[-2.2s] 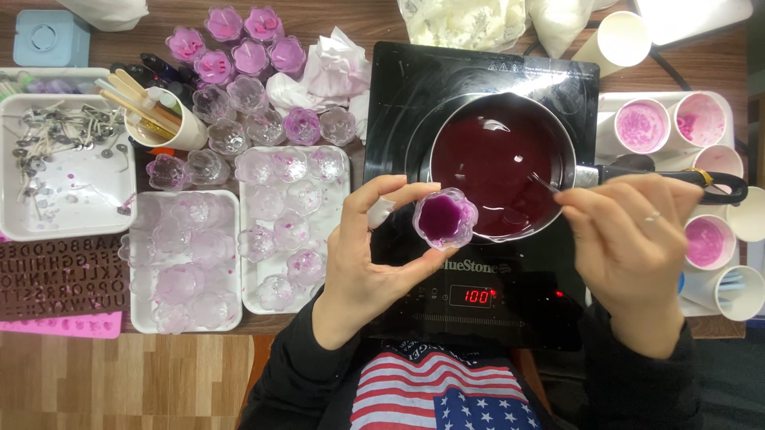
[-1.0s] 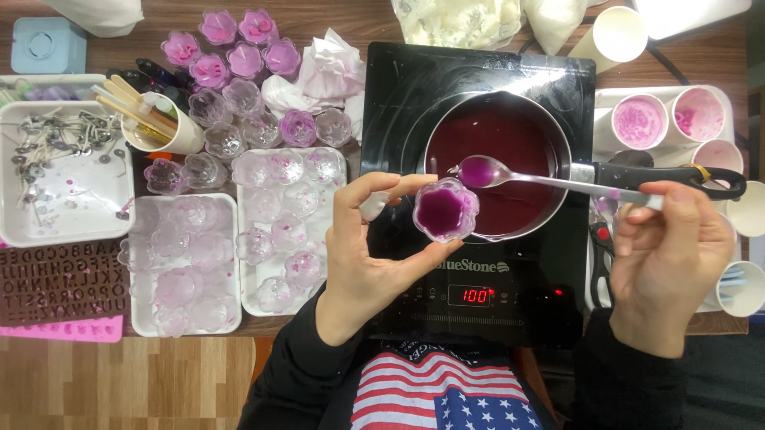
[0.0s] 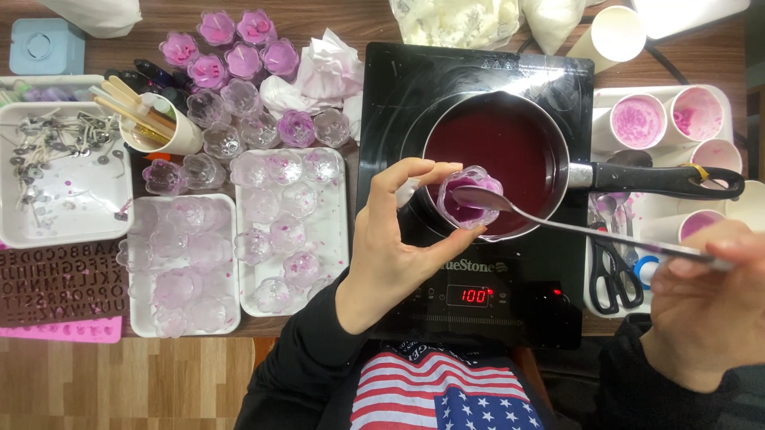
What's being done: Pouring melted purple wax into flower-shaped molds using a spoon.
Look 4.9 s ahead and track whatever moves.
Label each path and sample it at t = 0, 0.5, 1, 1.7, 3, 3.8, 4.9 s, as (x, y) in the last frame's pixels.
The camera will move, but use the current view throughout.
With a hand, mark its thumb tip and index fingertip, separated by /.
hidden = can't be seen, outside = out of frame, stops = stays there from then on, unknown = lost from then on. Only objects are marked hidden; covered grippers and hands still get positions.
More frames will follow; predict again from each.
long metal spoon: (580, 229) (607, 175) (551, 194) (590, 167) (624, 193) (544, 192) (580, 203)
left hand: (478, 227)/(428, 163) (473, 234)/(420, 169) (468, 235)/(414, 170) (471, 231)/(424, 168) (477, 228)/(429, 164) (466, 229)/(410, 166) (479, 222)/(428, 156)
right hand: (752, 263)/(709, 263) (749, 204)/(705, 215) (646, 191)/(614, 200) (719, 184)/(688, 202) outside/(730, 226) (647, 188)/(618, 198) (728, 211)/(686, 226)

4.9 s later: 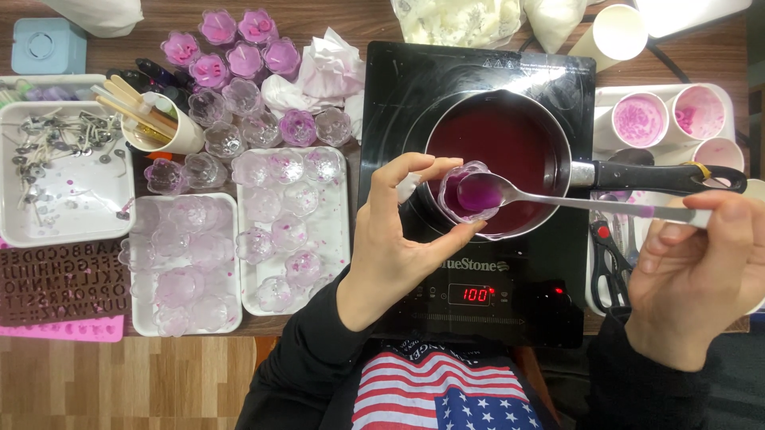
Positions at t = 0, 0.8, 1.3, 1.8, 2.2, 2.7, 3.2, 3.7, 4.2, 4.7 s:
long metal spoon: (580, 203) (607, 199) (552, 190) (540, 193) (569, 172) (587, 188) (568, 236) (612, 184) (564, 184) (552, 188)
clear flower-shaped mold with purple wax: (470, 193) (465, 197) (461, 202) (455, 198) (460, 199) (471, 197) stops
left hand: (478, 222)/(428, 157) (475, 227)/(426, 162) (472, 232)/(424, 168) (463, 227)/(415, 165) (470, 228)/(423, 165) (482, 225)/(438, 159) stops
right hand: (727, 211)/(685, 226) (751, 229)/(711, 236) (664, 203)/(634, 214) (640, 194)/(612, 203) (682, 187)/(658, 204) (730, 193)/(696, 210) (739, 287)/(691, 268) (754, 215)/(710, 224) (667, 196)/(637, 199) (651, 188)/(623, 197)

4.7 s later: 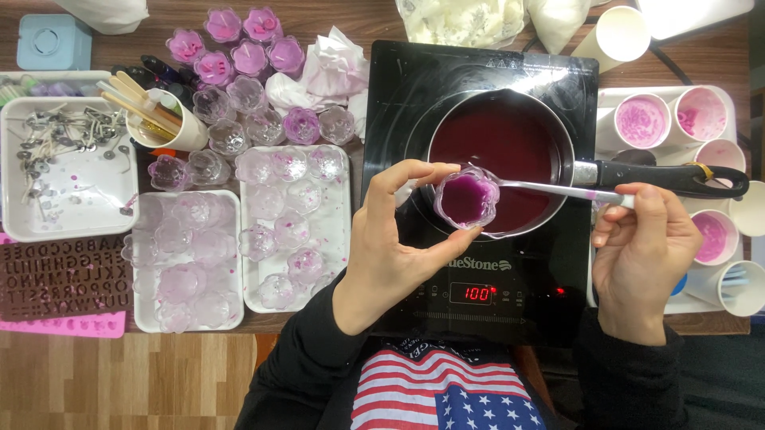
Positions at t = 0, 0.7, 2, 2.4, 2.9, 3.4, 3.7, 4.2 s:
long metal spoon: (552, 189) (601, 168) (609, 173) (555, 189) (556, 179) (596, 168) (579, 198) (589, 230)
left hand: (477, 227)/(430, 164) (480, 221)/(437, 170) (480, 222)/(424, 180) (478, 224)/(422, 182) (477, 229)/(422, 183) (479, 221)/(424, 183) stops
right hand: (651, 188)/(623, 198) (735, 186)/(702, 201) (745, 211)/(703, 218) (655, 197)/(626, 202) (663, 188)/(639, 198) (733, 181)/(699, 196) (721, 196)/(685, 216) (761, 263)/(707, 252)

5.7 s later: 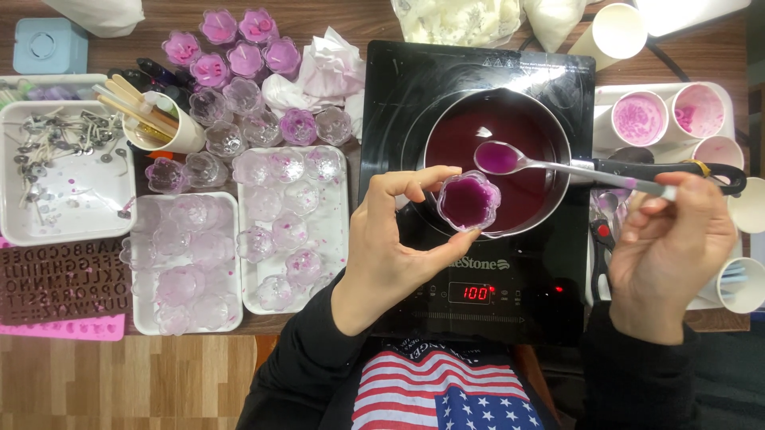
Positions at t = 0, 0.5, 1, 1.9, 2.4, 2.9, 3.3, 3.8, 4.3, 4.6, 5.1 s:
long metal spoon: (574, 171) (593, 188) (585, 233) (554, 186) (543, 188) (580, 163) (578, 190) (579, 240) (614, 174) (564, 182) (546, 195)
right hand: (688, 189)/(662, 203) (735, 193)/(701, 212) (747, 277)/(712, 258) (665, 199)/(636, 207) (640, 188)/(612, 199) (699, 180)/(671, 198) (713, 203)/(677, 219) (749, 298)/(710, 263) (752, 212)/(708, 221) (680, 201)/(647, 210) (635, 191)/(607, 201)

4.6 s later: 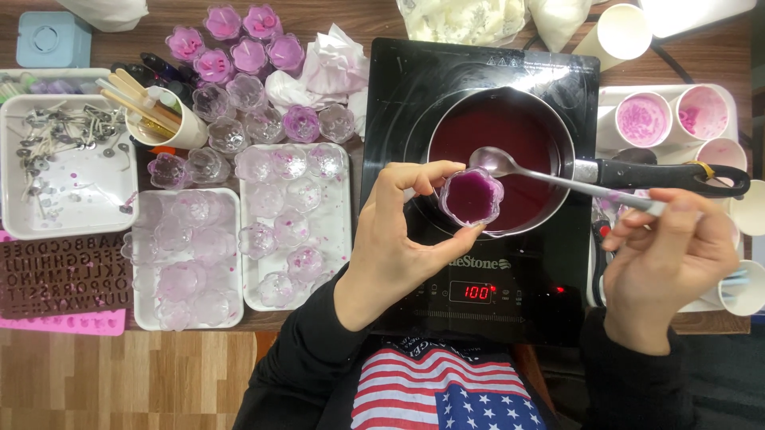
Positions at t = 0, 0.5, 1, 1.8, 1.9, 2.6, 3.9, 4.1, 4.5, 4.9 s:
long metal spoon: (565, 183) (547, 196) (558, 176) (584, 192) (578, 198) (599, 221) (516, 211) (512, 213) (512, 209) (512, 207)
clear flower-shaped mold with purple wax: (471, 197) (466, 198) (467, 202) (471, 192) (472, 191) (473, 197) (467, 202) (465, 204) (458, 208) (456, 215)
left hand: (480, 225)/(429, 183) (475, 225)/(429, 189) (477, 230)/(429, 184) (484, 216)/(431, 180) (483, 215)/(432, 180) (483, 222)/(429, 181) (475, 228)/(425, 182) (473, 230)/(421, 190) (466, 233)/(416, 200) (466, 241)/(413, 195)
right hand: (682, 202)/(649, 211) (637, 192)/(609, 202) (668, 188)/(646, 200) (727, 193)/(693, 210) (724, 199)/(689, 215) (749, 258)/(722, 255) (528, 244)/(532, 227) (518, 245)/(521, 229) (514, 233)/(517, 221) (516, 230)/(518, 217)

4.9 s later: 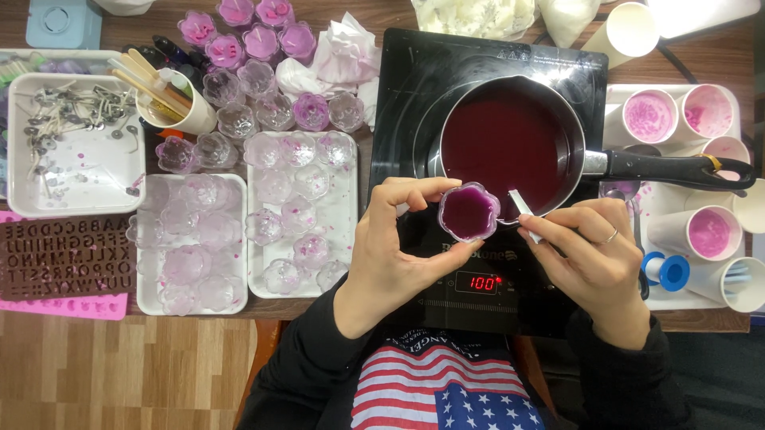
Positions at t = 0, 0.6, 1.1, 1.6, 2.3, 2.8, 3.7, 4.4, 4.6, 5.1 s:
clear flower-shaped mold with purple wax: (469, 213) (439, 229) (370, 253) (308, 237) (297, 214) (307, 205) (306, 206) (278, 209) stops
left hand: (477, 239)/(428, 191) (455, 249)/(399, 214) (414, 264)/(351, 230) (374, 254)/(314, 227) (354, 238)/(314, 216) (353, 240)/(330, 211) (340, 247)/(316, 217) (330, 291)/(315, 256) (322, 293)/(308, 257) (314, 293)/(296, 263)
right hand: (523, 230)/(526, 218) (530, 248)/(545, 230) (418, 279)/(433, 229) (346, 260)/(348, 194) (330, 237)/(325, 174) (337, 227)/(333, 163) (338, 225)/(336, 178) (343, 299)/(324, 248) (341, 300)/(319, 249) (324, 292)/(303, 246)

